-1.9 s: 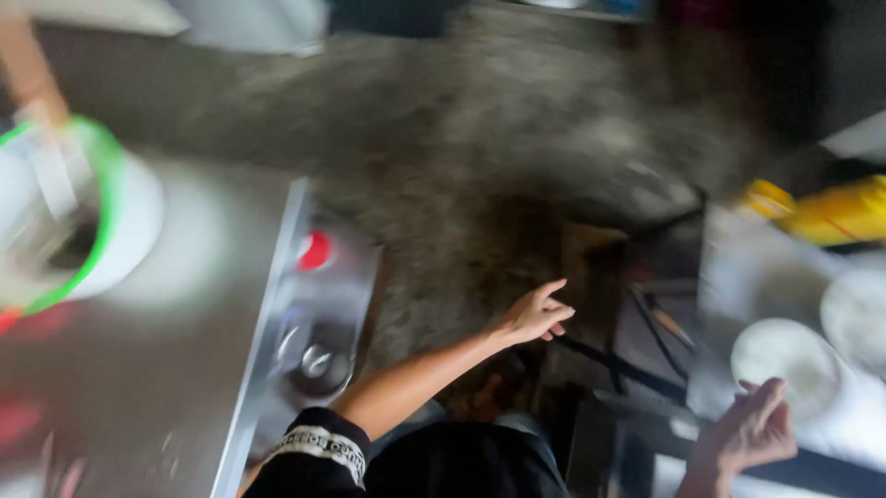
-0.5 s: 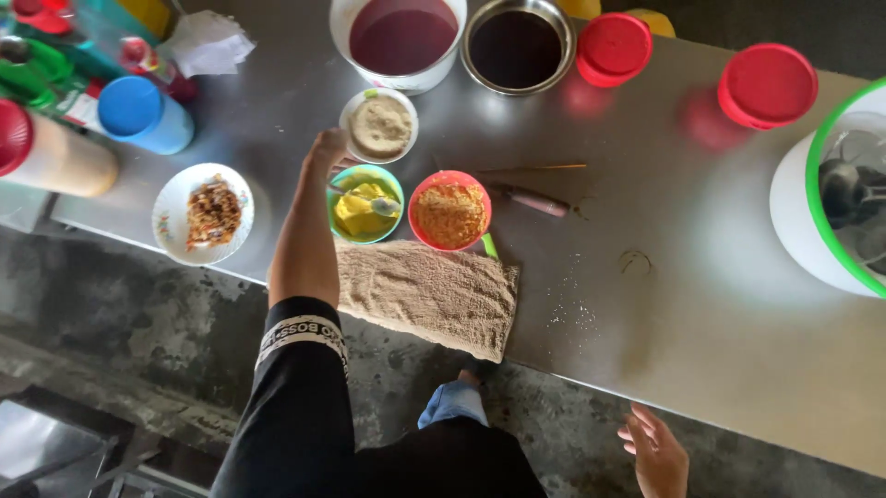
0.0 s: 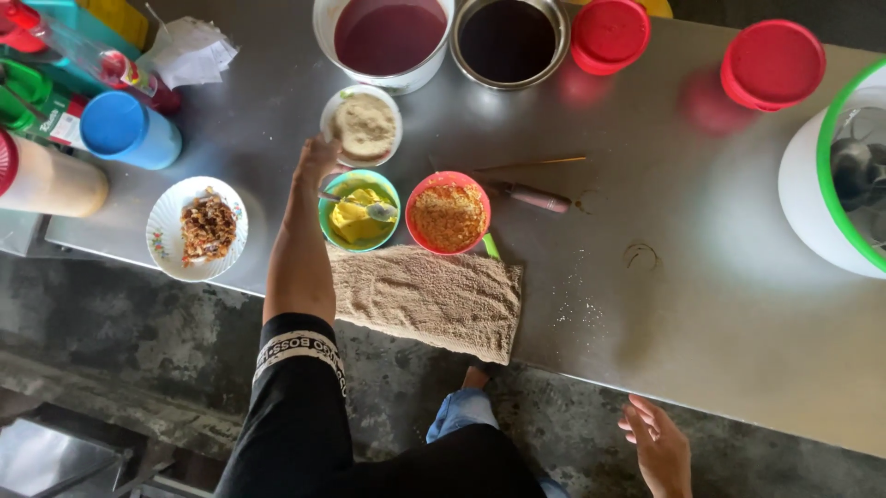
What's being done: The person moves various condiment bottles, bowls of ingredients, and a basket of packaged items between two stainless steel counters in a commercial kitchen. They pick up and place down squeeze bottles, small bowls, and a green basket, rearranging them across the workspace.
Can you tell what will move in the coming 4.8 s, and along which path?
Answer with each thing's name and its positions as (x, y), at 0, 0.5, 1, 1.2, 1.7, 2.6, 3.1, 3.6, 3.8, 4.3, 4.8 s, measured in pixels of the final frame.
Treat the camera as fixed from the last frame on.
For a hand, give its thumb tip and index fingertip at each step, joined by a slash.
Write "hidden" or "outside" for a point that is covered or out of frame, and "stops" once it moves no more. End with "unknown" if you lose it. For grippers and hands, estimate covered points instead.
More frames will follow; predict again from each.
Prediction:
white bowl of tan granules: (361, 126) (321, 118) (483, 262) (478, 362) outside outside outside stops
left hand: (341, 142)/(338, 142) (303, 121)/(300, 134) (454, 249)/(462, 226) (445, 342)/(458, 328) outside outside outside outside outside (548, 390)/(533, 359) (364, 223)/(351, 219)
right hand: (632, 411)/(634, 397) (637, 414)/(637, 400) (556, 357)/(552, 328) (516, 396)/(526, 367) outside outside outside outside outside (632, 485)/(632, 461) (518, 263)/(524, 255)

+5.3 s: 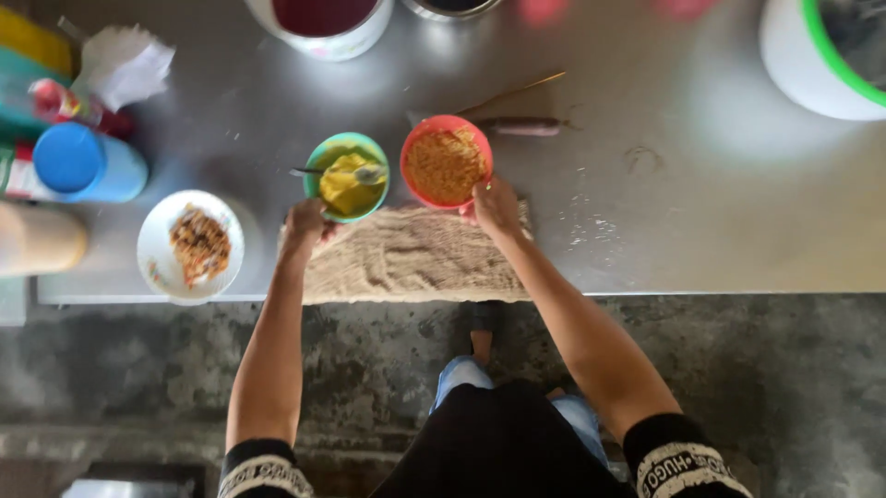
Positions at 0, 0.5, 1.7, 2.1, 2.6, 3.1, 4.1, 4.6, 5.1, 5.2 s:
green bowl of margarine with spoon: (346, 177) (353, 183) outside outside outside outside outside outside stops
red bowl of golden crumbs: (446, 162) (609, 299) outside outside outside outside outside outside stops
left hand: (325, 200)/(330, 205) (330, 211)/(329, 215) outside outside outside outside outside outside (597, 483)/(580, 447) (602, 470)/(582, 433)
right hand: (474, 182)/(470, 189) (629, 344)/(618, 340) outside outside outside outside outside outside outside outside

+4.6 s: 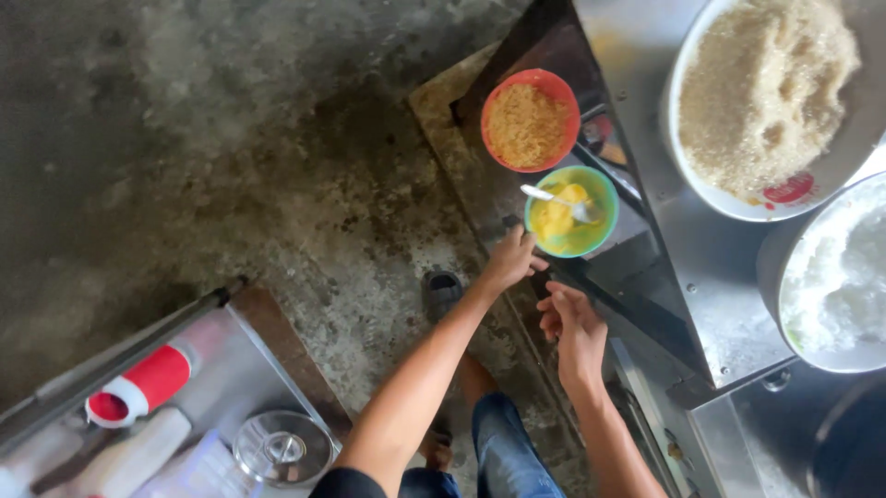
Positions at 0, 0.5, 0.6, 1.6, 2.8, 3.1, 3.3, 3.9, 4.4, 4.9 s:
left hand: (533, 236)/(528, 236) (335, 305)/(316, 303) (307, 313)/(291, 313) outside outside outside outside outside outside outside
right hand: (560, 292)/(553, 284) (399, 231)/(404, 239) (355, 220)/(367, 219) outside outside outside outside outside outside outside

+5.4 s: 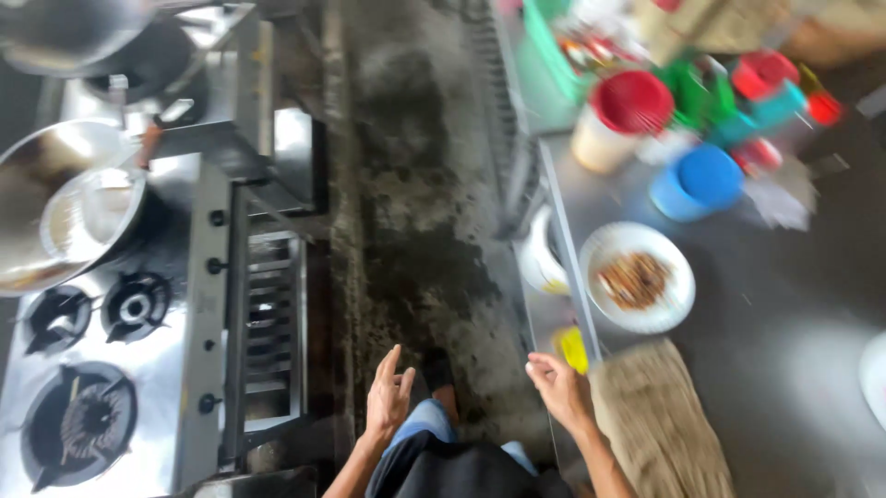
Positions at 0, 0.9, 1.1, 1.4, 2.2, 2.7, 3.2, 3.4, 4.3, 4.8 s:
left hand: (411, 365)/(397, 341) (391, 182)/(393, 177) (382, 151)/(382, 144) (351, 76)/(349, 70) outside outside outside outside outside outside
right hand: (531, 366)/(531, 357) (466, 213)/(468, 215) (455, 148)/(456, 149) (407, 52)/(410, 54) outside outside outside outside outside outside

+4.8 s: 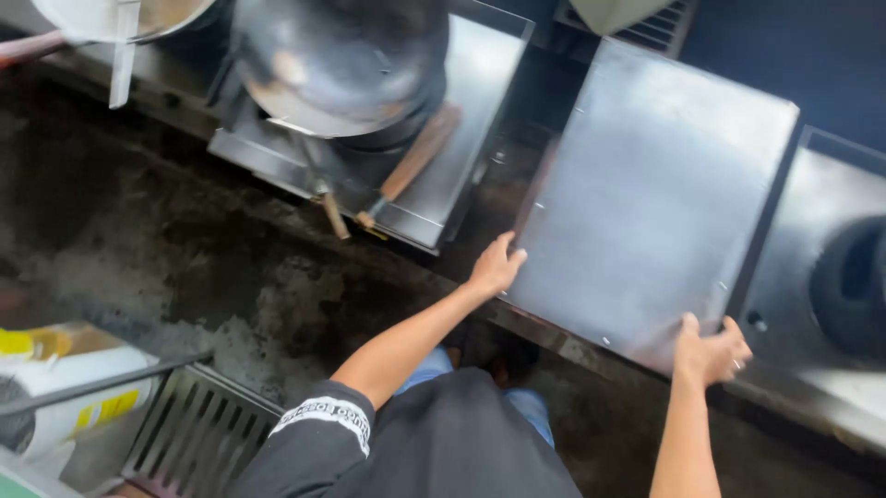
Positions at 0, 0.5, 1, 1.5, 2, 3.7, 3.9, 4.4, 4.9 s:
small steel-topped table: (652, 205) (553, 237) stops
white bowl of white powder with spoon: outside outside outside outside outside (420, 297) (424, 313) stops
white bowl of white granules: hidden outside outside outside outside outside outside (527, 337) (524, 370)
left hand: (519, 250)/(509, 235) (361, 349)/(343, 334) outside outside outside outside outside (509, 370)/(499, 355) (421, 421)/(422, 416)
right hand: (690, 311)/(715, 317) (448, 293)/(454, 271) outside/(253, 491) outside outside (451, 311)/(454, 311) (469, 337)/(480, 330) (569, 328)/(559, 337) (538, 318)/(562, 297)

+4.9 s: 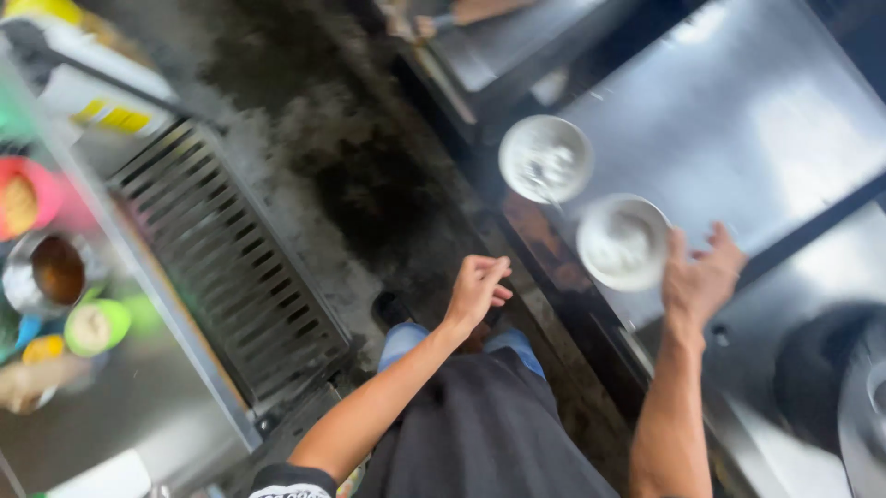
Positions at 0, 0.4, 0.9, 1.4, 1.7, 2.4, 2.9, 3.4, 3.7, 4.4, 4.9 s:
translucent squeeze bottle: (42, 378) (42, 378) (42, 378) (79, 426) (102, 450) (109, 369) (317, 262) (586, 187) (672, 164) (670, 184) (670, 184)
small yellow-capped shaker: (44, 349) (44, 349) (44, 349) (44, 349) (82, 397) (162, 280) (449, 241) (638, 212) (629, 214) (611, 211) (611, 211)
left hand: (502, 258)/(492, 261) (272, 323)/(287, 325) (92, 440)/(116, 421) (57, 429)/(25, 461) (83, 444)/(55, 474) (106, 368)/(46, 369) (331, 283)/(300, 242) (592, 224)/(585, 172) (671, 196)/(675, 147) (553, 188)/(544, 144) (280, 309)/(254, 295)
right hand: (672, 226)/(703, 222) (389, 216)/(392, 205) (142, 380)/(119, 354) (43, 422)/outside (72, 410)/(40, 410) (152, 304)/(121, 269) (438, 257)/(461, 224) (618, 214)/(645, 196) (604, 216)/(632, 211) (628, 318)/(645, 313) (424, 280)/(429, 261)

